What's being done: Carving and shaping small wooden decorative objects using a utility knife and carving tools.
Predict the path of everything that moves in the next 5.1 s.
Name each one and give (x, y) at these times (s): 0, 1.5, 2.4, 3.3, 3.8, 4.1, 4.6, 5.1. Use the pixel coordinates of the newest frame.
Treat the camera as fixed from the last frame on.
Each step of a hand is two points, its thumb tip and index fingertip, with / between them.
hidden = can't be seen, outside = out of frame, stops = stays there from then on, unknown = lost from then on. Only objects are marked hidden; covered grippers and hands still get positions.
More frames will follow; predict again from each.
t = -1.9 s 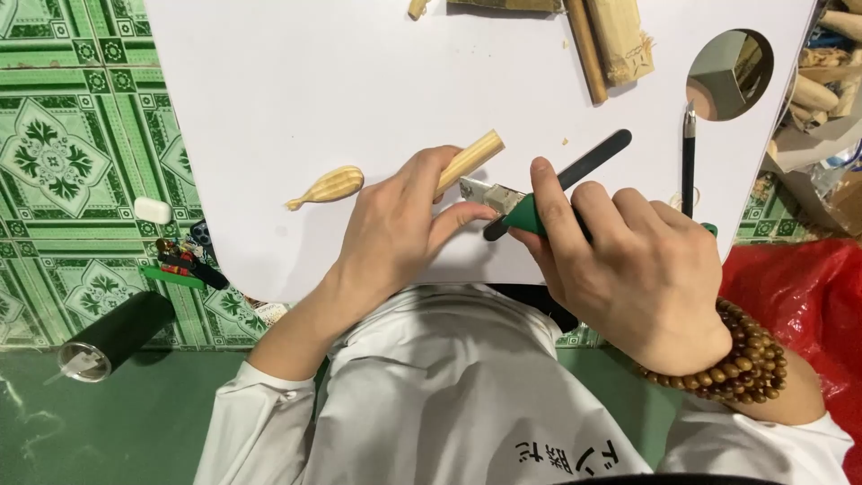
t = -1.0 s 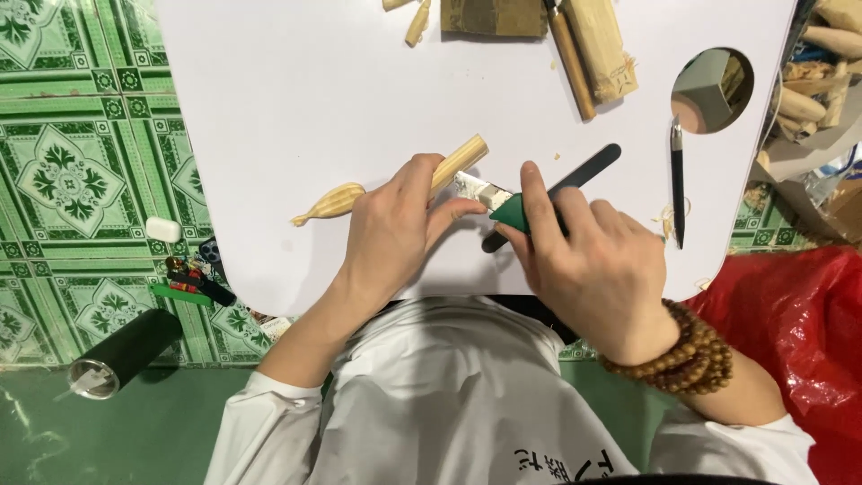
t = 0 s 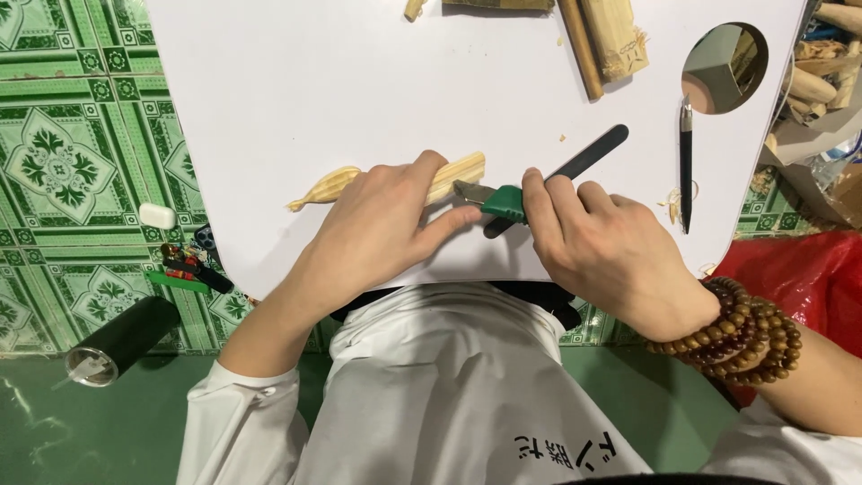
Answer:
green utility knife: (509, 203) (500, 184) (518, 193) (510, 190) (505, 184) (509, 179) (591, 112) (592, 204)
flat pale wood block being carved: (450, 175) (443, 146) (446, 169) (442, 158) (442, 151) (440, 146) (428, 151) (471, 190)
left hand: (481, 213)/(434, 194) (466, 177)/(421, 167) (475, 201)/(423, 182) (476, 185)/(415, 175) (477, 174)/(411, 171) (478, 168)/(408, 170) (467, 159)/(406, 179) (480, 212)/(480, 188)
right hand: (548, 200)/(537, 169) (476, 199)/(537, 186) (499, 213)/(550, 190) (487, 202)/(553, 210) (478, 194)/(547, 216) (487, 187)/(550, 210) (566, 121)/(619, 150) (512, 220)/(537, 177)

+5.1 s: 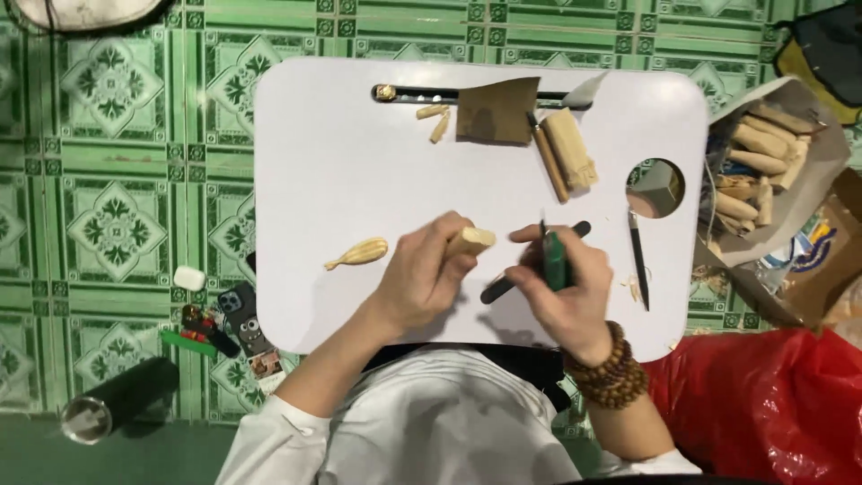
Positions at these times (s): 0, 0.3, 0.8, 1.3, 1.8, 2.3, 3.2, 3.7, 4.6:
green utility knife: (554, 259) (542, 287) (540, 321) (522, 230) (494, 236) (486, 236) (492, 241) (499, 245) (505, 249)
flat pale wood block being carved: (469, 241) (487, 274) (487, 298) (450, 233) (443, 219) (442, 218) (444, 219) (454, 224) (452, 222)
left hand: (475, 254)/(475, 243) (486, 290)/(482, 276) (481, 311)/(473, 311) (457, 219)/(450, 215) (442, 228)/(438, 217) (441, 224)/(438, 217) (440, 215)/(441, 207) (437, 192)/(438, 172) (430, 193)/(434, 172)
right hand: (497, 269)/(515, 239) (483, 278)/(490, 264) (483, 309)/(484, 294) (525, 236)/(526, 228) (502, 239)/(480, 215) (499, 243)/(475, 216) (531, 258)/(474, 216) (532, 258)/(478, 219) (542, 258)/(490, 228)

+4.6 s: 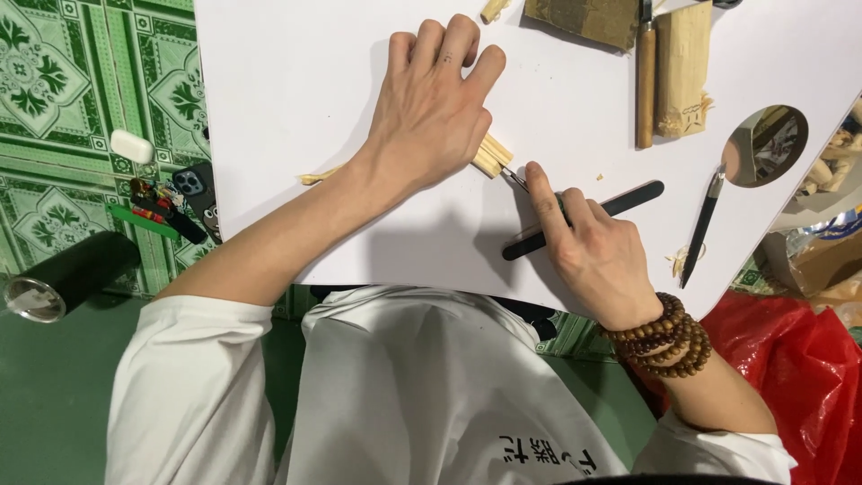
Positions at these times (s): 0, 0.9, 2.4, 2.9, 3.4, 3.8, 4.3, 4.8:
green utility knife: (545, 197) (551, 206) (606, 273) (572, 301) (564, 292) (546, 284) (541, 279) (552, 273)
flat pale wood block being carved: (488, 154) (487, 154) (516, 219) (520, 253) (521, 255) (511, 246) (504, 242) (500, 230)
left hand: (463, 103)/(477, 72) (463, 106)/(474, 77) (511, 244)/(536, 193) (510, 276)/(543, 231) (515, 281)/(546, 232) (515, 297)/(542, 223) (513, 286)/(527, 216) (514, 265)/(518, 207)
right hand: (588, 215)/(535, 168) (584, 225)/(537, 172) (587, 279)/(590, 237) (563, 296)/(559, 260) (553, 289)/(547, 257) (538, 288)/(534, 255) (531, 285)/(530, 258) (540, 279)/(540, 255)

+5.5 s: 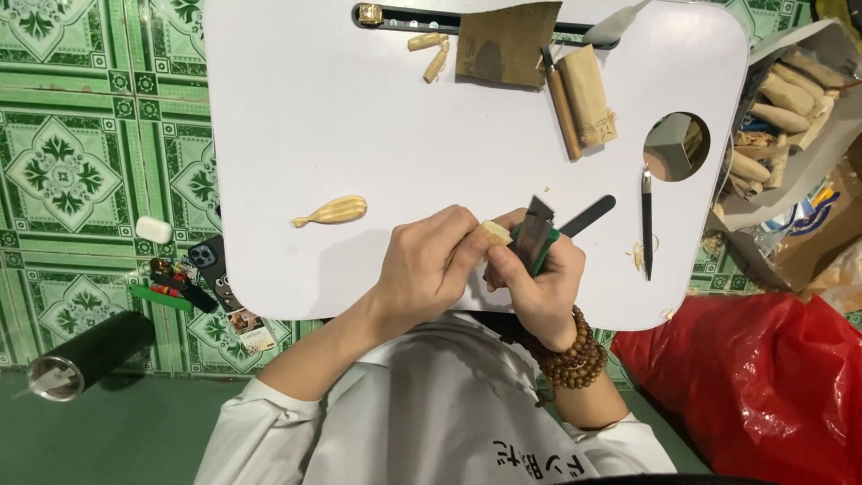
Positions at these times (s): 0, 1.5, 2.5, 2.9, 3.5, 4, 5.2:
green utility knife: (536, 238) (465, 195) (463, 197) (476, 209) (500, 229) (507, 232) (536, 229)
flat pale wood block being carved: (492, 234) (436, 190) (443, 187) (443, 186) (445, 188) (447, 187) (448, 177)
left hand: (489, 232)/(477, 252) (411, 191)/(435, 138) (433, 203)/(438, 170) (430, 199)/(442, 166) (431, 198)/(441, 162) (431, 195)/(442, 161) (445, 218)/(442, 153)
right hand: (493, 240)/(497, 251) (469, 210)/(461, 173) (498, 223)/(464, 173) (525, 231)/(480, 186) (547, 246)/(507, 206) (527, 243)/(513, 211) (525, 248)/(522, 201)

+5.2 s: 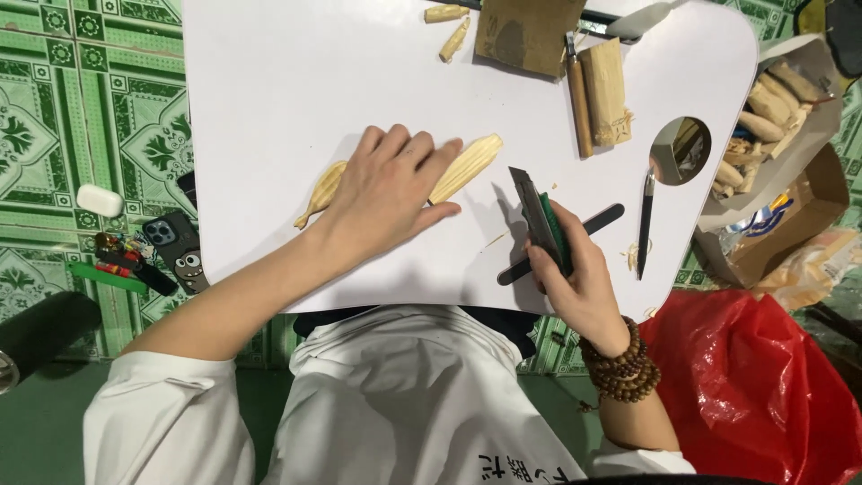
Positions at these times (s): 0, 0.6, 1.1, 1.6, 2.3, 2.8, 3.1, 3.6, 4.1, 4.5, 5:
green utility knife: (550, 229) (534, 191) (599, 166) (514, 140) (498, 157) (490, 178) (495, 182) (502, 188) (478, 173) (504, 175) (497, 181)
flat pale wood block being carved: (462, 168) (449, 173) (445, 172) (440, 160) (440, 157) (444, 159) (449, 164) stops
left hand: (455, 211)/(458, 142) (433, 189)/(439, 158) (434, 182)/(436, 141) (427, 159)/(434, 128) (423, 157)/(434, 125) (431, 112)/(426, 94) (436, 107)/(420, 85) (447, 109)/(446, 63) (446, 111)/(442, 66) (448, 111)/(442, 68) (451, 107)/(447, 54)
right hand: (537, 248)/(537, 199) (532, 206)/(519, 176) (630, 178)/(640, 149) (508, 129)/(518, 167) (470, 142)/(488, 180) (440, 163)/(469, 187) (446, 163)/(474, 187) (455, 170)/(487, 195) (523, 218)/(466, 162) (494, 177)/(488, 181) (487, 185)/(482, 194)

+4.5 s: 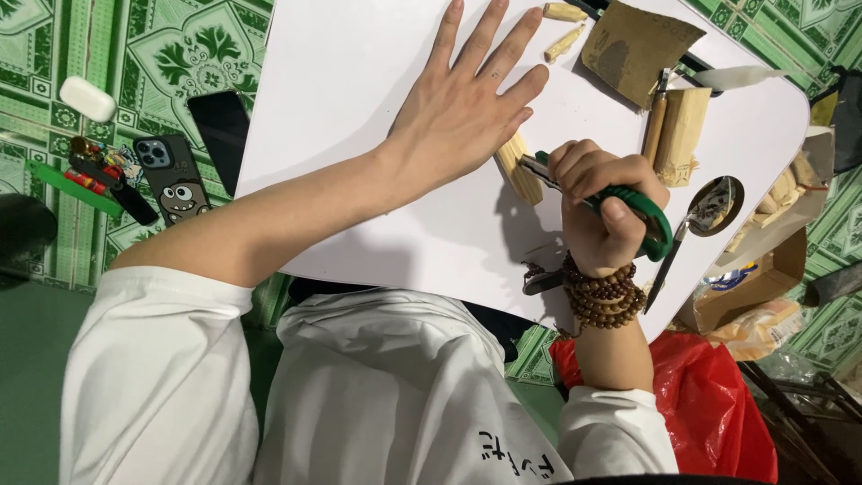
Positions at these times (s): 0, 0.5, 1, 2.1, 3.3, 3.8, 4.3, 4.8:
green utility knife: (609, 199) (599, 203) (620, 205) (602, 206) (600, 231) (602, 243) (607, 255) (603, 259)
left hand: (531, 112)/(537, 66) (534, 109)/(547, 55) (535, 115)/(551, 55) (542, 115)/(551, 53) (505, 180)/(505, 148) (506, 178)/(515, 149) stops
right hand: (603, 199)/(584, 199) (593, 206)/(571, 211) (622, 212)/(597, 216) (585, 202)/(563, 208) (590, 232)/(566, 241) (593, 250)/(573, 257) (599, 266)/(581, 273) (596, 272)/(576, 277)

